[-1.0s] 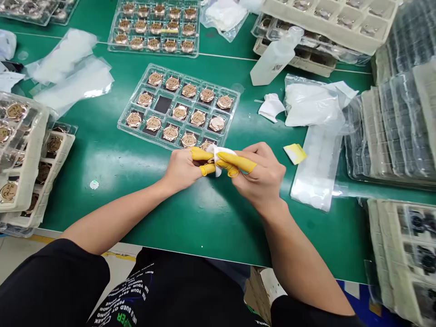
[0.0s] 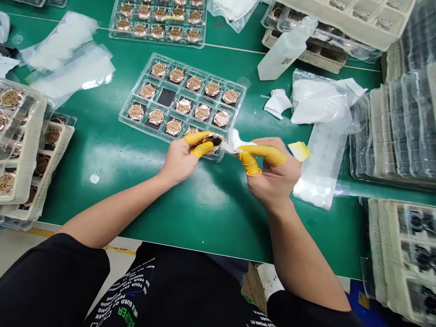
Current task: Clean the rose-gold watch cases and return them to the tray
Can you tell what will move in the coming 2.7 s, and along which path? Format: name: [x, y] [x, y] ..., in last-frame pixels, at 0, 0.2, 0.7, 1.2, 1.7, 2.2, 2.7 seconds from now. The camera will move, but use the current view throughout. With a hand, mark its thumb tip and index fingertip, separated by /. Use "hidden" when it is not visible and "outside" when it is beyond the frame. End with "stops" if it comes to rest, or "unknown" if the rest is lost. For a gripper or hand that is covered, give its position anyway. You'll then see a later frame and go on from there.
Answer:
white cleaning cloth: [236, 142] [236, 144] [222, 162] [241, 143] [218, 144] [221, 142] [224, 146]
rose-gold watch case: [214, 142] [219, 146] [219, 155] [217, 147] [215, 154] [216, 152] [214, 146]
left hand: [219, 146]/[218, 140] [224, 154]/[223, 146] [213, 159]/[223, 154] [224, 154]/[220, 143] [220, 163]/[222, 154] [222, 161]/[222, 152] [227, 157]/[217, 146]
right hand: [239, 154]/[240, 154] [238, 152]/[235, 149] [228, 155]/[230, 164] [242, 150]/[239, 148] [232, 155]/[223, 149] [236, 160]/[221, 152] [234, 153]/[228, 147]

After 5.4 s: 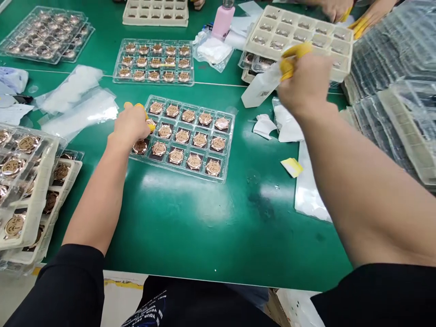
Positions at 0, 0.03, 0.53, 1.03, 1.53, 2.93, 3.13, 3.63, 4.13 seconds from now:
white cleaning cloth: [272, 69] [272, 68] [267, 71] [269, 119] [226, 184] [242, 177] [235, 177] [225, 185] [233, 174]
rose-gold watch case: [148, 126] [148, 126] [214, 147] [221, 178] [214, 186] [217, 174] [219, 177] [220, 180] [220, 182]
left hand: [154, 132]/[142, 121] [154, 132]/[141, 121] [227, 145]/[213, 141] [229, 185]/[221, 174] [217, 189]/[223, 185] [226, 181]/[214, 172] [229, 184]/[217, 174] [216, 184]/[220, 176] [230, 189]/[221, 178]

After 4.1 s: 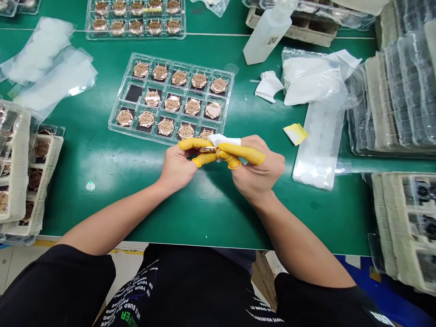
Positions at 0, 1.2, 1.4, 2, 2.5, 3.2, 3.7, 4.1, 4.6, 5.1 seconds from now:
white cleaning cloth: [223, 141] [222, 150] [220, 167] [221, 139] [225, 151] [237, 140] [248, 131] [267, 125] [280, 128] [276, 125]
rose-gold watch case: [208, 150] [210, 152] [210, 152] [210, 148] [212, 147] [206, 146] [205, 143] [183, 127] [158, 108] [136, 92]
rose-gold watch case: [219, 85] [219, 85] [219, 85] [219, 85] [219, 85] [219, 85] [219, 85] [219, 85] [219, 85] [231, 75]
left hand: [220, 157]/[211, 148] [212, 160]/[214, 149] [215, 159]/[214, 149] [221, 161]/[215, 148] [218, 159]/[211, 146] [222, 157]/[209, 146] [214, 153]/[207, 134] unknown
right hand: [226, 152]/[219, 151] [228, 154]/[218, 155] [221, 149]/[222, 162] [216, 149]/[215, 145] [232, 143]/[225, 147] [214, 145]/[213, 145] [261, 120]/[256, 127] [273, 124]/[280, 113] [289, 127]/[298, 109] [276, 126]/[278, 113]

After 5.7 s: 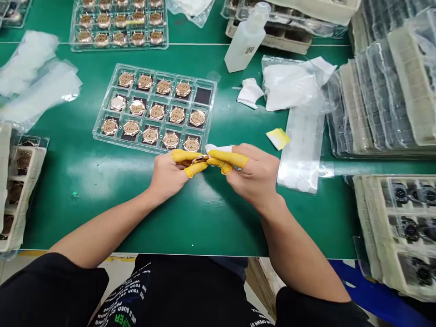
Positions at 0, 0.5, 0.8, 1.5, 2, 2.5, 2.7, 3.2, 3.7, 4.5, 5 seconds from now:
white cleaning cloth: [219, 150] [215, 150] [214, 150] [217, 143] [207, 159] [215, 152] [220, 144] [208, 153] [204, 165] [211, 146] [208, 155]
rose-gold watch case: [201, 159] [198, 159] [198, 158] [198, 151] [199, 155] [195, 151] [193, 148] [196, 159] [195, 157] [195, 154] [193, 153]
left hand: [206, 166]/[204, 159] [203, 165]/[205, 158] [203, 164]/[204, 157] [205, 160]/[197, 149] [208, 166]/[202, 155] [203, 159]/[198, 149] [204, 157]/[196, 145] [201, 165]/[202, 152] [204, 161]/[199, 152] [211, 165]/[199, 155] [205, 155]/[198, 146]
right hand: [219, 159]/[205, 158] [216, 158]/[203, 156] [216, 159]/[203, 156] [215, 158]/[212, 151] [207, 158]/[204, 153] [223, 154]/[215, 153] [224, 148]/[219, 147] [214, 158]/[202, 155] [211, 157]/[206, 161] [207, 156]/[204, 152] [207, 157]/[205, 153]

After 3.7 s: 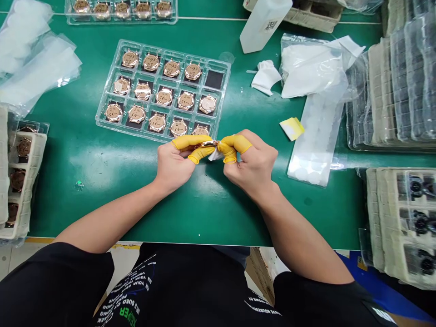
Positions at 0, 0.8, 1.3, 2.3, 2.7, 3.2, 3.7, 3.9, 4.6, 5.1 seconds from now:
white cleaning cloth: [215, 154] [223, 134] [220, 144] [238, 148] [245, 150] [244, 150] [245, 140] stops
left hand: [217, 150]/[210, 140] [224, 154]/[210, 144] [218, 143]/[209, 134] [217, 148]/[209, 134] [217, 150]/[209, 136] [213, 153]/[210, 138] [212, 156]/[211, 142] [210, 156]/[211, 141] [213, 152]/[209, 138] [212, 151]/[210, 138]
right hand: [222, 146]/[218, 150] [219, 144]/[214, 141] [219, 146]/[217, 142] unknown

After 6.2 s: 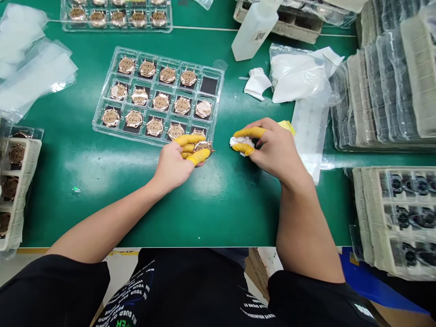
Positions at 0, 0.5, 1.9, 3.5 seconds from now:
white cleaning cloth: [241, 144] [234, 135] [224, 135] [259, 117]
right hand: [234, 145]/[238, 133] [227, 134]/[232, 127] [227, 140]/[223, 137] [264, 118]/[267, 115]

